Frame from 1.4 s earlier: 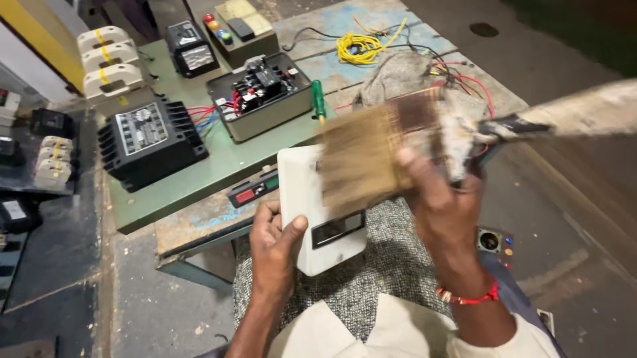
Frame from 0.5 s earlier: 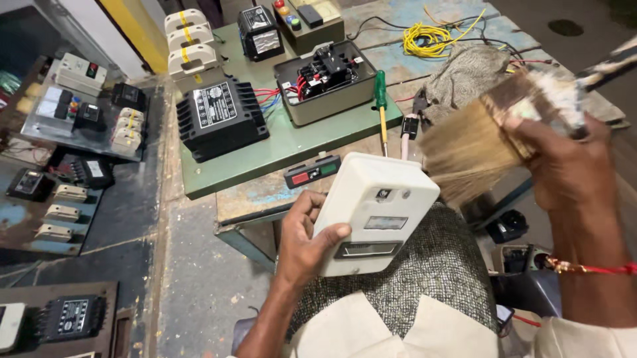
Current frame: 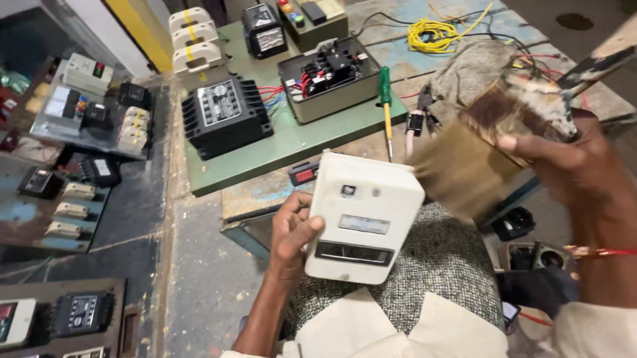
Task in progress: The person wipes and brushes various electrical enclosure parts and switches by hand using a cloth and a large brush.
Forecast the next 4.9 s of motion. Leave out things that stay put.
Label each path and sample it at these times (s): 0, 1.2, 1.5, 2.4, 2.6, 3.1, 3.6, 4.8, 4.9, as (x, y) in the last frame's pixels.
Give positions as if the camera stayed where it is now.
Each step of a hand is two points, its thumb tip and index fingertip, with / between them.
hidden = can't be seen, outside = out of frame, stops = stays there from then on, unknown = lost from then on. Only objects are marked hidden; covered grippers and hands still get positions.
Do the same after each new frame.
cream plastic enclosure cover: (362, 219) (292, 180) (252, 174) (273, 132) (275, 137) (279, 169) (261, 147) (330, 223) (320, 233)
large wide paintbrush: (508, 121) (431, 112) (408, 187) (416, 196) (411, 182) (379, 82) (412, 173) (437, 94) (416, 119)
left hand: (317, 220)/(319, 205) (243, 191)/(267, 174) (204, 189)/(229, 168) (253, 166)/(255, 160) (273, 160)/(269, 156) (243, 185)/(281, 160) (224, 181)/(260, 145) (318, 248)/(306, 226) (314, 254)/(305, 230)
right hand: (512, 141)/(509, 95) (417, 131)/(433, 103) (410, 198)/(404, 172) (403, 216)/(414, 182) (398, 207)/(410, 179) (358, 123)/(379, 101) (395, 207)/(413, 173) (438, 124)/(436, 79) (426, 139)/(413, 109)

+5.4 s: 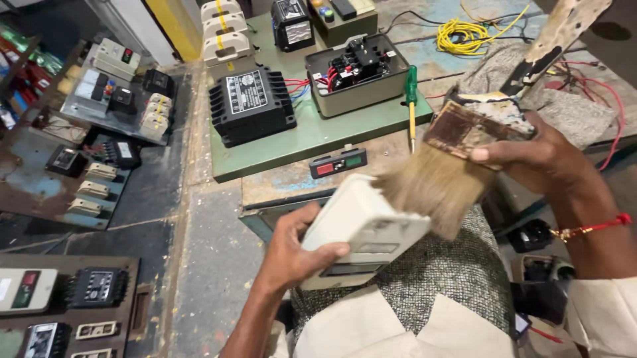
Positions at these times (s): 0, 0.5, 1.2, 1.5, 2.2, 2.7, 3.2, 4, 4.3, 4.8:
cream plastic enclosure cover: (363, 231) (426, 203) (436, 199) (374, 220) (259, 245) (244, 242) (248, 239) (236, 217) (241, 213) (230, 234)
large wide paintbrush: (476, 134) (534, 151) (521, 175) (489, 178) (268, 256) (263, 233) (276, 204) (250, 228) (250, 228) (266, 196)
left hand: (343, 250)/(334, 226) (379, 190)/(404, 177) (458, 225)/(379, 167) (346, 212)/(387, 191) (223, 247)/(263, 221) (195, 250)/(236, 221) (198, 255)/(234, 219) (185, 241)/(223, 211) (196, 243)/(236, 221) (187, 245)/(226, 223)
right hand: (479, 153)/(457, 128) (516, 167)/(520, 149) (484, 188)/(500, 168) (473, 193)/(481, 174) (279, 262)/(273, 218) (260, 249)/(262, 220) (259, 231)/(260, 198) (268, 250)/(253, 232) (260, 253)/(258, 234) (272, 221)/(278, 212)

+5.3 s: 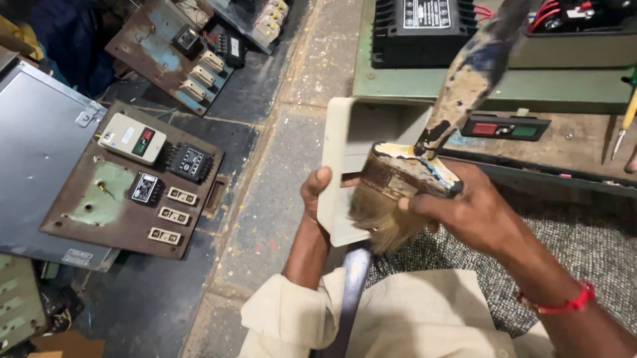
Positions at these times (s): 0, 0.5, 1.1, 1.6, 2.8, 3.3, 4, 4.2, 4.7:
cream plastic enclosure cover: (363, 164) (357, 161) (350, 154) (362, 165) (483, 117) (469, 103) (495, 125) (512, 129) (527, 125)
large wide paintbrush: (416, 171) (438, 158) (423, 164) (413, 197) outside outside stops
black panel with red and green buttons: (505, 128) (505, 128) (505, 128) (505, 128) (505, 128) (505, 128) (560, 121) outside outside
left hand: (325, 172)/(366, 159) (312, 164)/(356, 147) (306, 159)/(349, 140) (318, 166)/(359, 144) (481, 122)/(469, 99) (482, 113)/(457, 74) (510, 152)/(447, 66) (530, 165)/(485, 70) (553, 177)/(510, 88)
right hand: (419, 200)/(418, 181) (426, 195)/(430, 175) (415, 192)/(413, 175) (396, 199)/(393, 157) outside outside (580, 131)/(585, 121) outside (636, 107)/(630, 108)

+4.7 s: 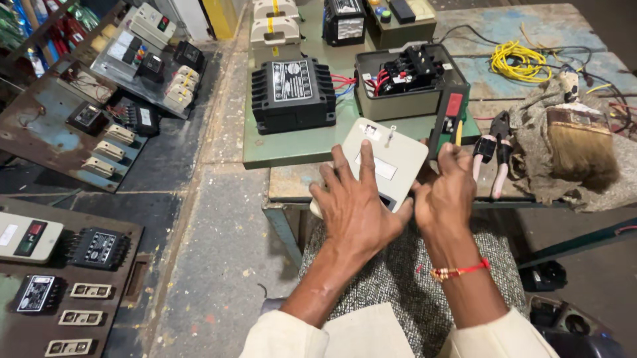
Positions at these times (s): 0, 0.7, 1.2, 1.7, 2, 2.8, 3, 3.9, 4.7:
cream plastic enclosure cover: (383, 169) (378, 176) (369, 174) (371, 166) stops
black panel with red and green buttons: (450, 119) (448, 108) (409, 143) (372, 176) (371, 179) stops
left hand: (408, 207)/(359, 144) (356, 202)/(334, 171) (354, 194)/(327, 155) (352, 197)/(332, 153) (354, 194)/(335, 155) (351, 189)/(336, 156) (350, 189)/(335, 156) (344, 173)/(335, 158) (345, 179)/(333, 157)
right hand: (448, 147)/(446, 148) (447, 134)/(443, 137) (428, 158)/(421, 152) (401, 173)/(399, 177) (396, 173)/(395, 180) (394, 175)/(399, 180) (385, 185)/(396, 178) (365, 200)/(383, 178) (369, 200)/(385, 176)

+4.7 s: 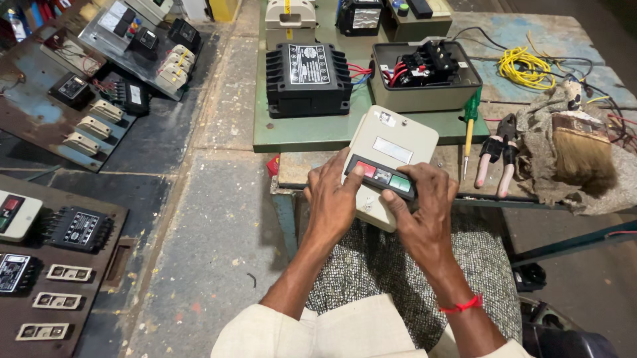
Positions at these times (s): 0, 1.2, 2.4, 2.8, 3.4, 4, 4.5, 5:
cream plastic enclosure cover: (389, 164) (391, 166) (392, 168) (388, 173) (402, 172) (404, 172) (385, 154) (398, 151)
black panel with red and green buttons: (381, 177) (390, 178) (393, 179) (388, 196) (395, 226) (397, 226) (399, 206) (417, 196)
left hand: (361, 171)/(348, 150) (360, 181)/(352, 148) (366, 180)/(350, 152) (373, 200)/(341, 145) (388, 222)/(359, 144) (384, 221)/(360, 145) (372, 198)/(347, 158) (392, 213)/(363, 165)
right hand: (385, 194)/(400, 172) (398, 193)/(409, 173) (435, 182)/(431, 166) (434, 197)/(434, 166) (437, 245)/(446, 162) (432, 243)/(448, 161) (418, 208)/(442, 184) (376, 220)/(455, 166)

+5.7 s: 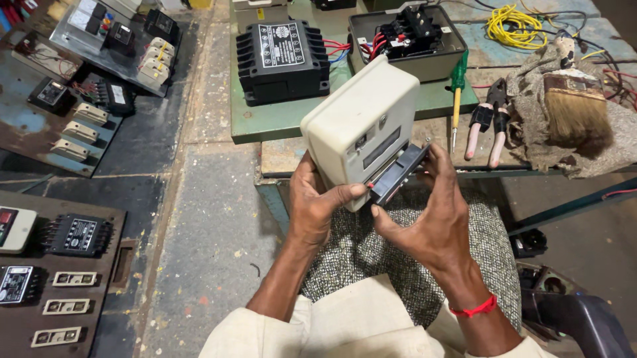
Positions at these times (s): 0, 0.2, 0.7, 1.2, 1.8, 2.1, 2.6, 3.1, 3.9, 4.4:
cream plastic enclosure cover: (362, 131) (358, 131) (359, 130) (356, 129) (359, 130) (360, 128) (358, 127) (357, 125) (359, 120) (358, 119)
black panel with red and green buttons: (400, 176) (397, 175) (392, 176) (392, 180) (388, 175) (387, 171) (386, 168) (384, 166) (387, 158) (388, 157)
left hand: (360, 191)/(341, 147) (357, 185)/(338, 146) (356, 184)/(338, 146) (353, 180)/(336, 140) (357, 180)/(340, 141) (357, 176)/(341, 140) (354, 175)/(339, 137) (356, 171)/(340, 138) (362, 177)/(336, 126) (363, 174)/(332, 125)
right hand: (375, 209)/(437, 140) (377, 212)/(431, 142) (376, 209)/(426, 143) (376, 214)/(422, 144) (373, 206)/(416, 138) (372, 200)/(416, 134) (363, 199)/(416, 136) (364, 195)/(411, 131) (367, 184)/(411, 122) (364, 183)/(413, 124)

